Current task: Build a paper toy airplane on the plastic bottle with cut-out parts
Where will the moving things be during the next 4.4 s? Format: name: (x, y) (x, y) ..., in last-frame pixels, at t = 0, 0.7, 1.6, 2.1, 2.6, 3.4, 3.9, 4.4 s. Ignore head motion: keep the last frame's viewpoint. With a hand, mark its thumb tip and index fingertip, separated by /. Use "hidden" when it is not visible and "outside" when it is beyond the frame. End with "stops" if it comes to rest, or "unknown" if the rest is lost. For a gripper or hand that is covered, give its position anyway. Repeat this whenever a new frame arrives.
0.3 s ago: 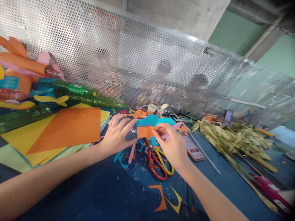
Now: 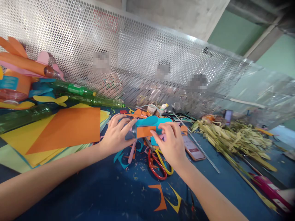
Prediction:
plastic bottle airplane with blue paper wings and pink tail: (152, 127) (150, 124) (148, 124) (150, 127) (152, 129) (133, 119) (132, 121) (132, 121)
orange paper strip: (147, 131) (145, 129) (143, 128) (144, 131) (147, 133) (130, 115) (129, 118) (128, 118)
left hand: (135, 137)/(137, 120) (135, 135)/(135, 118) (134, 134)/(134, 118) (134, 137)/(136, 120) (135, 138)/(138, 122) (127, 126)/(121, 115) (126, 126)/(119, 120) (124, 124)/(119, 108)
right hand: (155, 131)/(156, 128) (158, 131)/(151, 128) (155, 130)/(151, 124) (148, 137)/(143, 128) (146, 138)/(145, 137) (157, 125)/(156, 127) (160, 136)/(159, 136) (170, 145)/(168, 139)

